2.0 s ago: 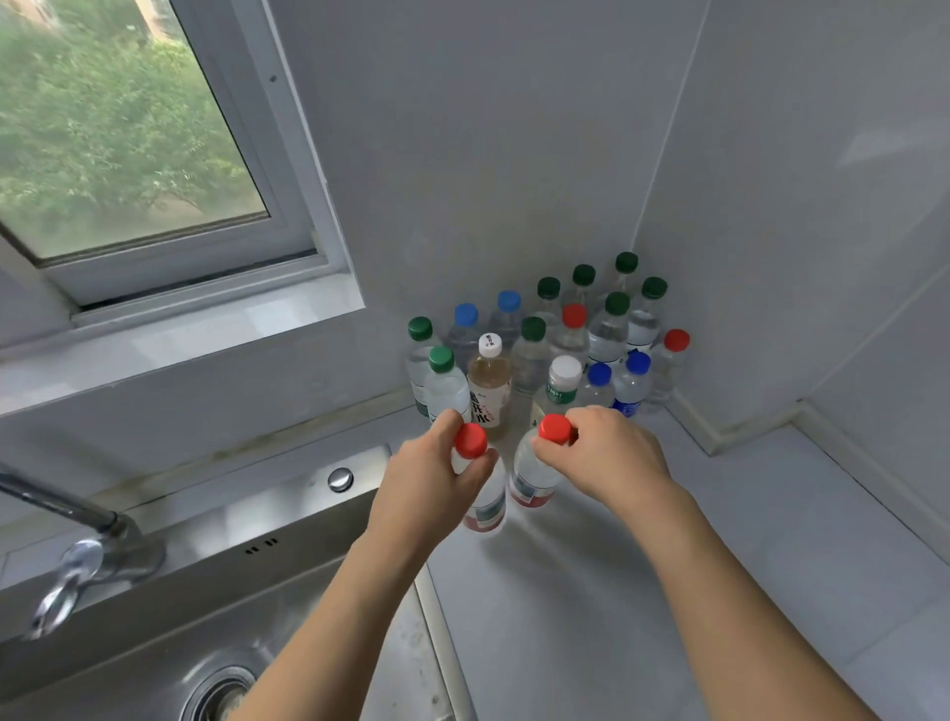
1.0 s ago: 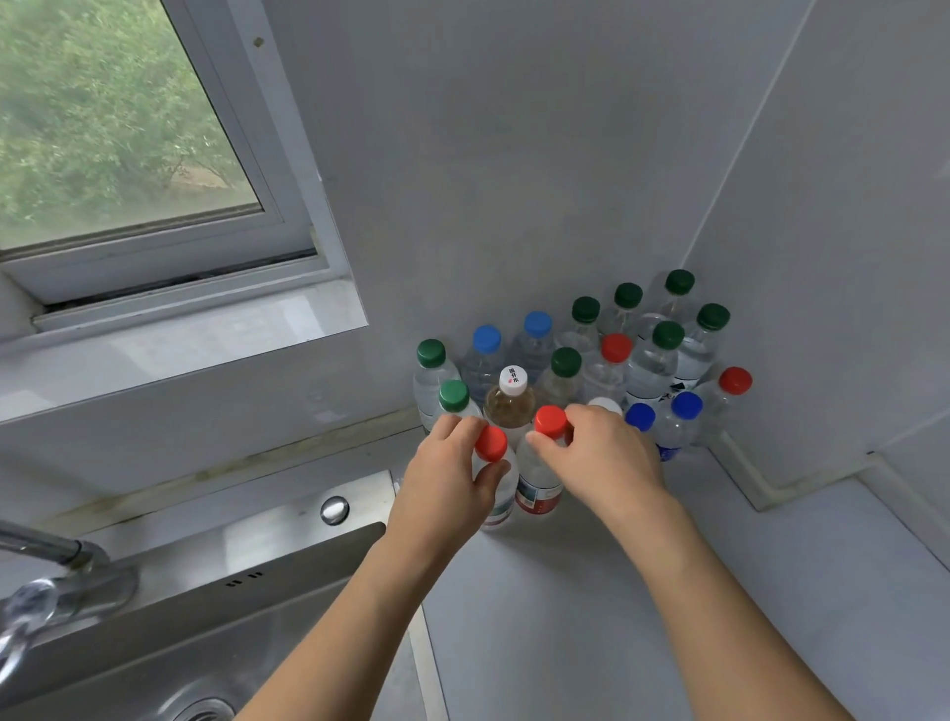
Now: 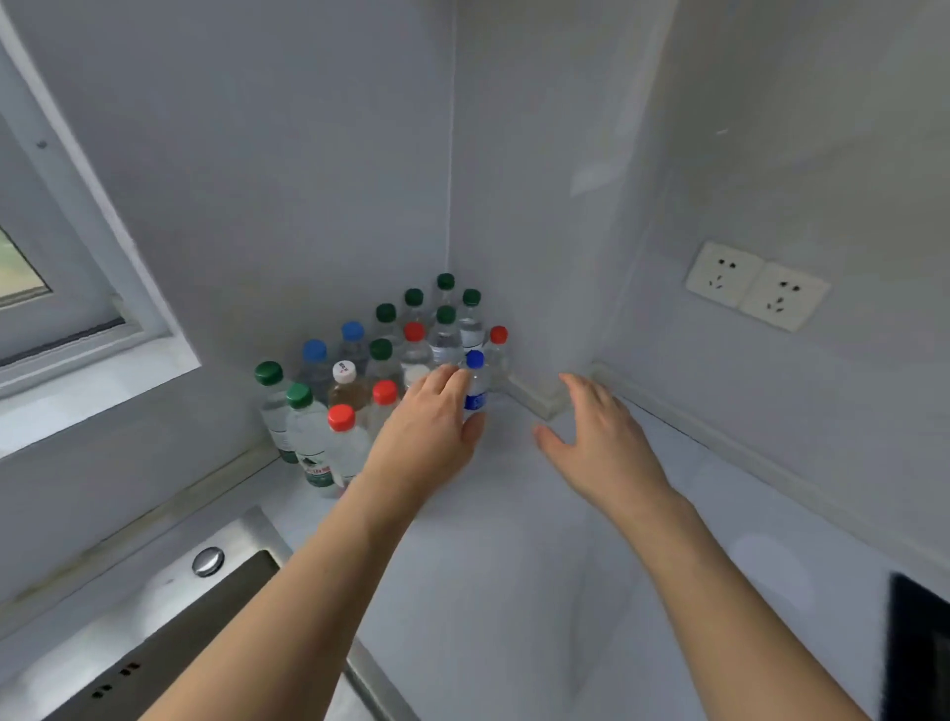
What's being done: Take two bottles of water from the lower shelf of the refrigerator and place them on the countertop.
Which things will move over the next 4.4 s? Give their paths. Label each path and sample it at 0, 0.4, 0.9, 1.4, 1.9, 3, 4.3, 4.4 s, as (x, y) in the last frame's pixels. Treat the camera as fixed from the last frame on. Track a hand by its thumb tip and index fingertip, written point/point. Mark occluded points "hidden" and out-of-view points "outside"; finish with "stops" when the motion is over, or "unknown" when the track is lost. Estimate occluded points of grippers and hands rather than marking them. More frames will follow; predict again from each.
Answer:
left hand: (482, 405)/(472, 371) (827, 507)/(811, 434) unknown
right hand: (537, 420)/(562, 367) (930, 573)/outside unknown

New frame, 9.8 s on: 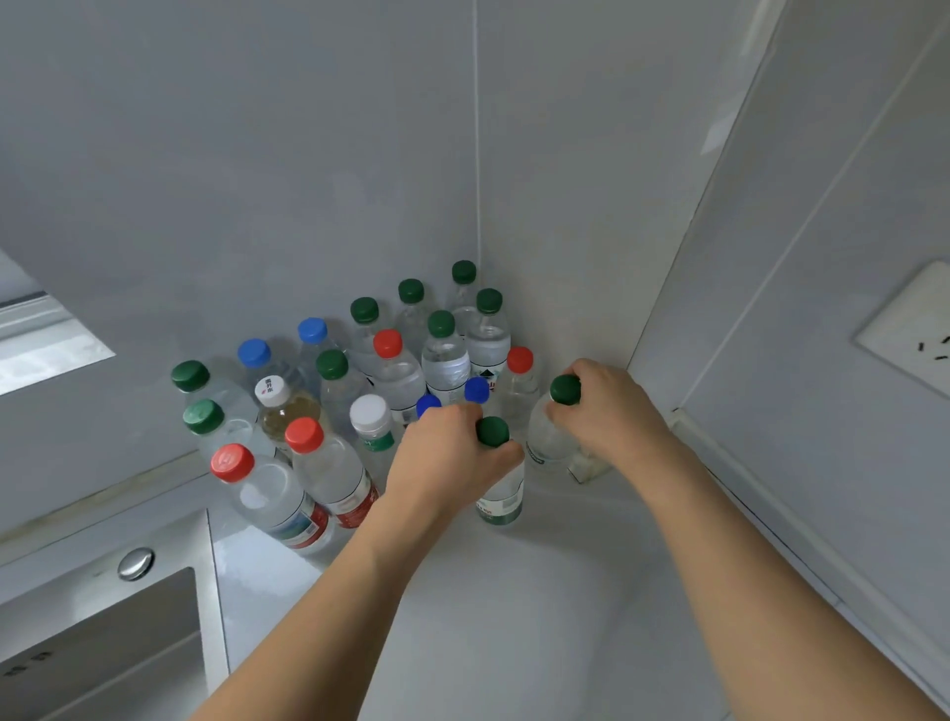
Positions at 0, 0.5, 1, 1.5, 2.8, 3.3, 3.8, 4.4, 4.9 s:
green-capped water bottle with green and white label: (500, 479) (512, 451) (518, 500) stops
clear green-capped water bottle: (551, 430) (552, 429) (558, 402) stops
left hand: (500, 438)/(468, 446) (515, 405)/(490, 411) (582, 422)/(561, 396) outside unknown
right hand: (553, 402)/(566, 392) (547, 405)/(564, 384) (686, 497)/(720, 422) unknown

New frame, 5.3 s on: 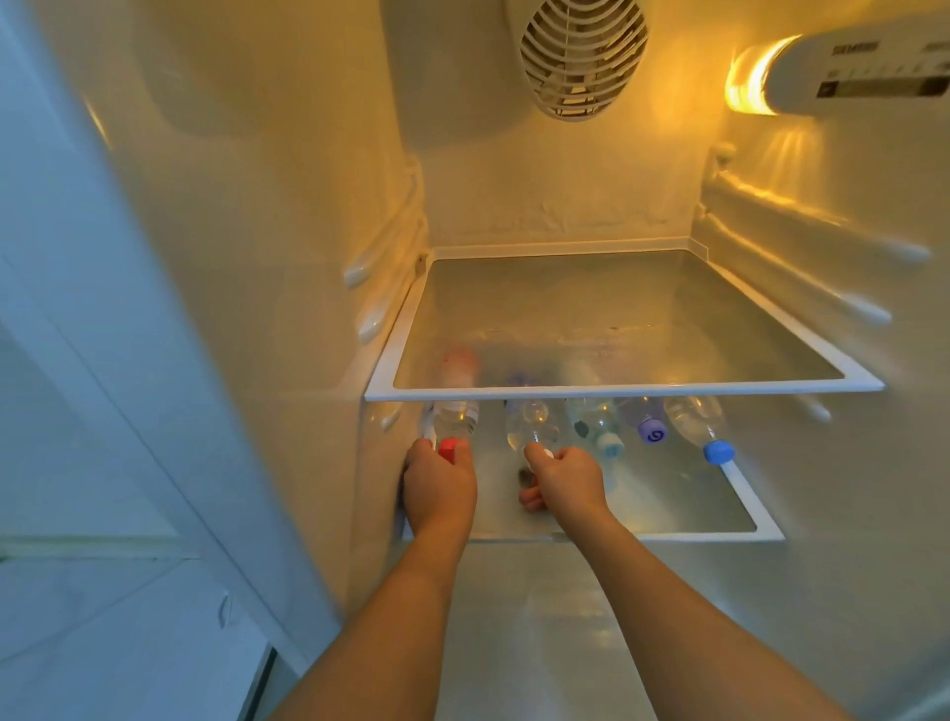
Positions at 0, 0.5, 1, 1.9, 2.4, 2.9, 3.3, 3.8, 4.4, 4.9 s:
red-capped water bottle with red and white label: (456, 407) (465, 408) (468, 428) outside hidden hidden hidden hidden hidden hidden
white-capped water bottle with blue label: (530, 416) (534, 419) (571, 431) outside hidden hidden hidden hidden hidden hidden
left hand: (456, 437)/(434, 451) (471, 431)/(449, 450) (477, 449)/(466, 470) outside unknown
right hand: (531, 449)/(536, 474) (526, 443)/(532, 472) (597, 441)/(588, 471) outside unknown

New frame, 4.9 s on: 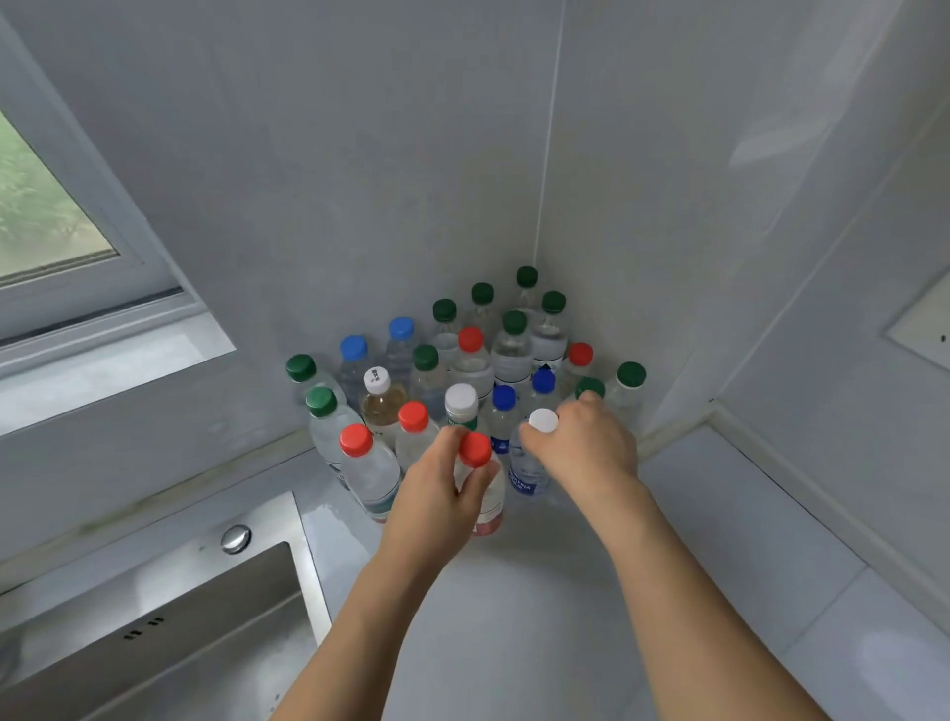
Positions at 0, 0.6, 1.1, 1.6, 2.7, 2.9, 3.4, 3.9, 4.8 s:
red-capped water bottle with red and white label: (482, 488) (487, 474) (481, 447) stops
white-capped water bottle with blue label: (530, 458) (528, 448) (526, 416) stops
left hand: (492, 460)/(478, 450) (492, 446)/(481, 428) (629, 526)/(609, 463) outside unknown
right hand: (527, 419)/(562, 422) (531, 428)/(563, 424) (746, 597)/(778, 528) outside unknown

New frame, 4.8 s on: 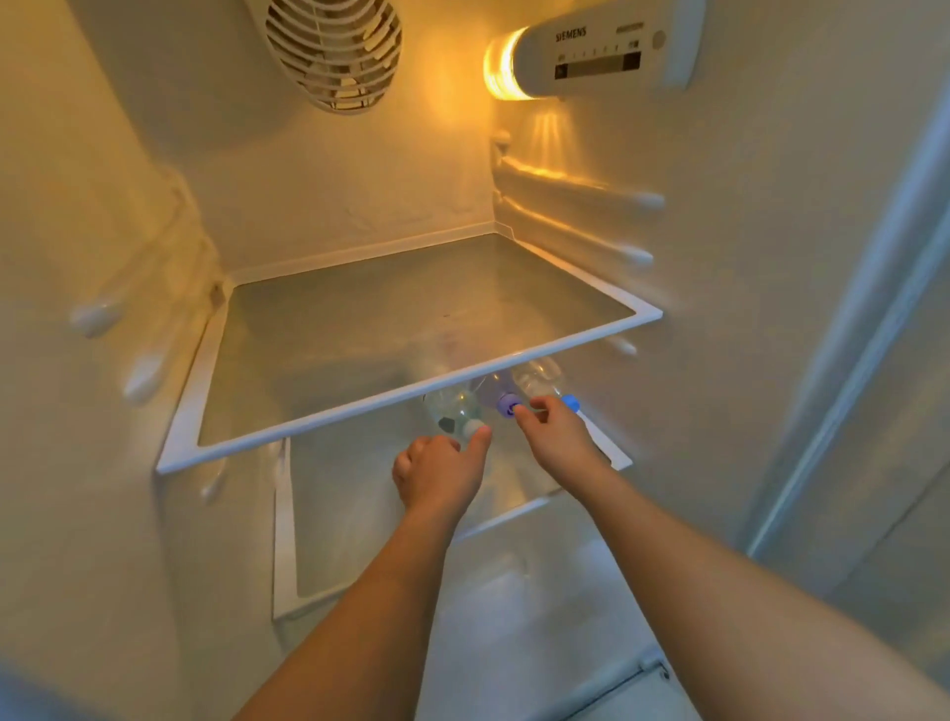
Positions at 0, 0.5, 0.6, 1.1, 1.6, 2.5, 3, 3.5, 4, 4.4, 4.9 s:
pale blue water bottle with light blue cap: (454, 407) (420, 417) (420, 417) (416, 443) outside hidden hidden hidden hidden hidden hidden
purple water bottle with purple cap: (494, 389) (498, 390) (497, 390) (503, 424) outside hidden hidden hidden hidden hidden hidden
left hand: (481, 418)/(469, 472) (428, 433)/(406, 454) (431, 428)/(402, 449) (419, 459)/(409, 486) outside unknown
right hand: (518, 406)/(531, 403) (497, 404)/(504, 402) (489, 401)/(504, 389) (521, 432)/(529, 407) (587, 600)/(600, 597) unknown

